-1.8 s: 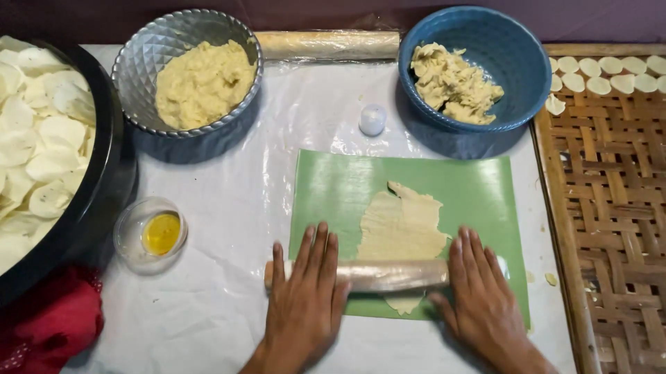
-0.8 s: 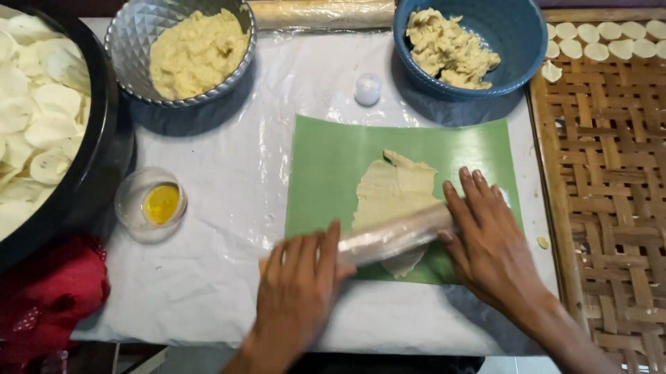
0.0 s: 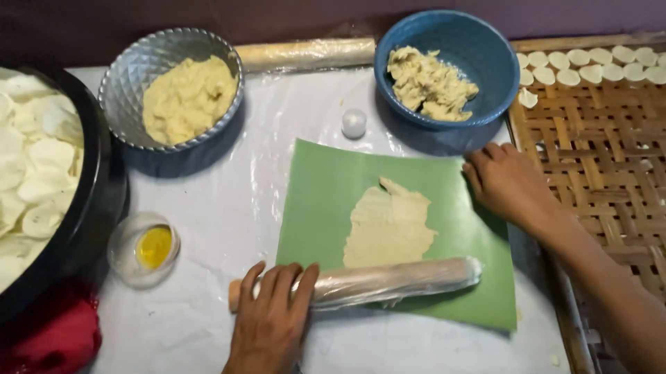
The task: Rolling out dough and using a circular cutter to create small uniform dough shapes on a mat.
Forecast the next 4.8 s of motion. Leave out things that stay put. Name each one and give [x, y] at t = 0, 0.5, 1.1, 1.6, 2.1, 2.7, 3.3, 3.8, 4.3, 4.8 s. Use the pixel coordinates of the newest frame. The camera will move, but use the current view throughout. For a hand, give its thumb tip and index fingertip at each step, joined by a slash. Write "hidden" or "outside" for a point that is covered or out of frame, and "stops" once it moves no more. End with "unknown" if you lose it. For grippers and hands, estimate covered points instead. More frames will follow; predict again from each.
plastic-wrapped wooden rolling pin: [356, 286] [338, 269] [339, 246] [341, 263] [338, 231] [329, 252] [352, 297] [345, 269] [375, 317] [315, 210]
green plastic mat: [395, 234] [349, 260] [327, 254] [327, 254] [327, 254] [327, 254] [327, 254] [327, 254] [341, 265] [323, 217]
flattened dough sheet: [389, 234] [336, 251] [326, 253] [326, 253] [326, 253] [326, 253] [326, 253] [326, 253] [333, 260] [316, 220]
left hand: [302, 301]/[311, 265] [295, 285]/[300, 247] [341, 248]/[302, 208] [337, 274]/[305, 232] [329, 222]/[298, 179] [284, 193]/[250, 163] [306, 303]/[282, 259] [311, 236]/[278, 191] [316, 334]/[307, 291] [269, 259]/[241, 229]
right hand: [471, 171]/[479, 165] [460, 308]/[456, 308] [400, 228]/[406, 184] [403, 259]/[408, 208] [389, 218]/[402, 166] [365, 197]/[387, 151] [399, 306]/[404, 256] [391, 244]/[394, 194] outside/[396, 359] [396, 307]/[374, 283]

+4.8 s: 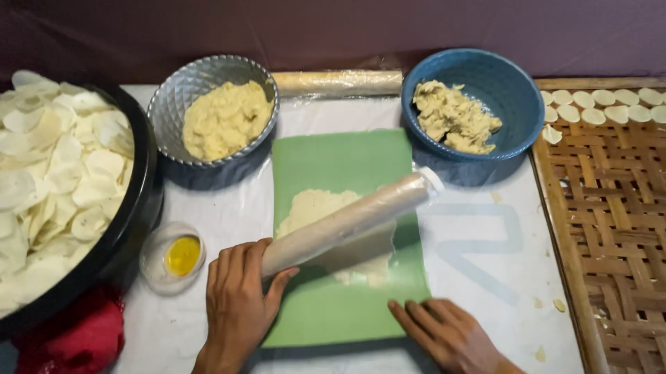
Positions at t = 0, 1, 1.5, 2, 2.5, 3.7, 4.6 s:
plastic-wrapped wooden rolling pin: [338, 226] [325, 175] [329, 176] [328, 176] [323, 158] [325, 159] [304, 151]
green plastic mat: [346, 234] [352, 204] stops
flattened dough sheet: [338, 237] [346, 208] stops
blue bowl of dough scraps: [472, 105] [472, 105] [472, 105] [472, 105] [492, 99] [496, 101] [447, 106]
left hand: [294, 272]/[269, 242] [295, 219]/[271, 210] [296, 218]/[277, 214] [293, 216]/[276, 211] [285, 204]/[282, 224] [286, 202]/[285, 227] [269, 189]/[281, 219]
right hand: [415, 329]/[393, 302] [467, 144]/[497, 141] [492, 131]/[489, 120] [486, 138]/[483, 141] [538, 117]/[531, 97] [516, 129]/[518, 127] [514, 93]/[514, 63]

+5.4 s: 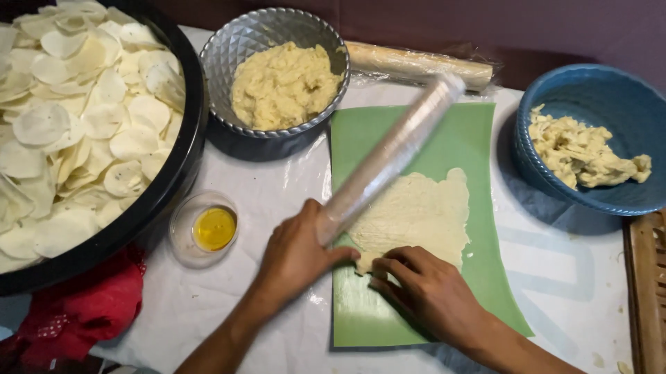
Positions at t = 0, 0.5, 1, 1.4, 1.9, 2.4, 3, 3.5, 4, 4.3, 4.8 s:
plastic-wrapped wooden rolling pin: [385, 164] [393, 179] [369, 169] [387, 267] [380, 266] [385, 294] [383, 242] [382, 282] [385, 274] [385, 288] [383, 288]
left hand: [355, 258]/[326, 226] [353, 257]/[322, 228] [341, 247]/[314, 236] [349, 284]/[310, 263] [321, 248]/[313, 202] [333, 293]/[320, 245] [335, 210]/[323, 178] [333, 289]/[325, 241] [341, 282]/[330, 236] [333, 297]/[324, 250] [350, 239]/[323, 197]
right hand: [377, 287]/[377, 266] [398, 291]/[380, 260] [406, 295]/[395, 268] [467, 245]/[464, 217] [423, 236]/[433, 186] [429, 284]/[440, 231] [422, 204]/[445, 159] [426, 293]/[438, 240] [433, 277]/[449, 223] [437, 296]/[441, 244] [414, 244]/[433, 193]

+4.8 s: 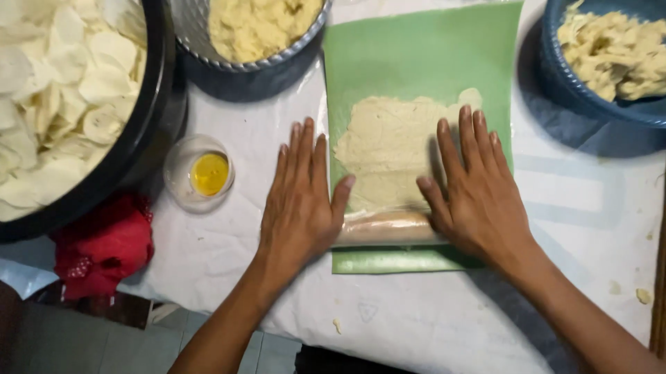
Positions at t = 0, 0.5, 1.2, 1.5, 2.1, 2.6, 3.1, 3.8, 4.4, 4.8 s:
plastic-wrapped wooden rolling pin: [387, 228] [393, 240] [412, 256] [391, 186] [361, 157] [353, 141] [357, 152] [366, 164] [370, 169] [433, 203]
green plastic mat: [421, 143] [421, 143] [421, 143] [428, 154] [458, 166] [464, 196] [464, 196] [464, 196] [464, 196] [439, 195]
flattened dough sheet: [401, 161] [401, 161] [401, 161] [414, 173] [462, 179] [476, 211] [476, 211] [476, 211] [476, 211] [464, 214]
left hand: [349, 178]/[319, 134] [354, 207]/[331, 157] [361, 282]/[345, 236] [335, 249]/[313, 220] [322, 227]/[304, 209] [322, 204]/[303, 194] [323, 204]/[312, 199] [329, 210]/[314, 205] [331, 219]/[314, 209] [376, 250]/[351, 217]
right hand: [422, 180]/[446, 121] [429, 209]/[449, 150] [472, 306]/[471, 280] [510, 266]/[504, 243] [557, 245]/[583, 210] outside outside [585, 209]/[569, 185] [549, 244]/[543, 196] [565, 249]/[571, 243]

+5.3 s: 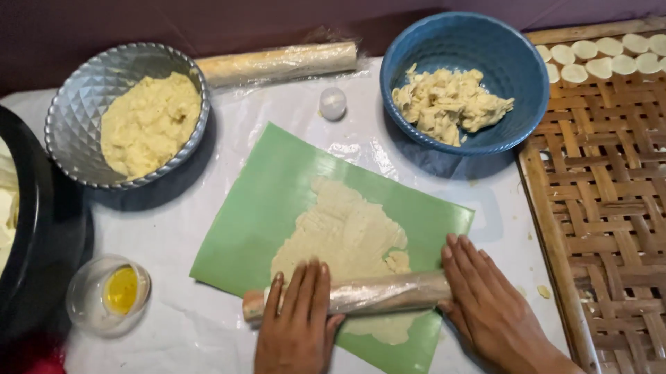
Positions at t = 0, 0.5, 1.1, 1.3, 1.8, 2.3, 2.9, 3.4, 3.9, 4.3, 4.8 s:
plastic-wrapped wooden rolling pin: [364, 295] [367, 233] [371, 256] [374, 233] [374, 293] [296, 253] [314, 230] [323, 255] [328, 307] [329, 287] [332, 310]
green plastic mat: [335, 249] [335, 249] [335, 249] [335, 249] [340, 242] [327, 260] [325, 215] stops
flattened dough sheet: [346, 260] [346, 260] [346, 260] [346, 260] [347, 250] [326, 285] [322, 240] stops
left hand: [345, 314]/[325, 268] [343, 200]/[306, 160] [345, 248]/[322, 200] [348, 192]/[314, 153] [332, 309]/[330, 273] [262, 289]/[250, 249] [281, 250]/[273, 225] [291, 230]/[269, 191] [314, 334]/[293, 288] [297, 285]/[273, 237] [305, 320]/[273, 273]
right hand: [437, 305]/[446, 248] [438, 201]/[444, 170] [441, 240]/[449, 195] [439, 197]/[443, 180] [480, 217]/[488, 192] [455, 303]/[445, 293] [427, 219]/[434, 202] [363, 218]/[367, 168] [403, 319]/[395, 265] [382, 261]/[377, 213] [381, 300]/[381, 240]

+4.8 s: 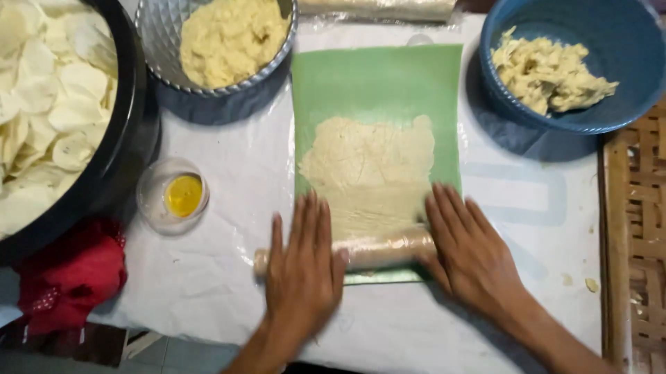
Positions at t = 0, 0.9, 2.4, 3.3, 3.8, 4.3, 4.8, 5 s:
plastic-wrapped wooden rolling pin: [369, 251] [365, 226] [280, 139] [286, 127] stops
green plastic mat: [377, 164] [374, 169] [419, 202] [445, 179] [447, 171] [450, 172] [452, 178] [454, 180]
flattened dough sheet: [368, 187] [360, 185] [471, 179] stops
small white round cutter: [419, 41] [419, 41] [419, 41] [414, 181] [392, 200] [390, 201] [422, 170] [417, 172]
left hand: [343, 254]/[320, 204] [324, 270]/[308, 234] [266, 204]/[242, 173] [336, 159]/[331, 168] stops
right hand: [419, 253]/[433, 196] [474, 264]/[481, 240] [487, 147]/[517, 133] [414, 202]/[415, 163] [385, 213]/[397, 186] [384, 213]/[399, 188] [417, 186]/[426, 152] [409, 186]/[422, 157]

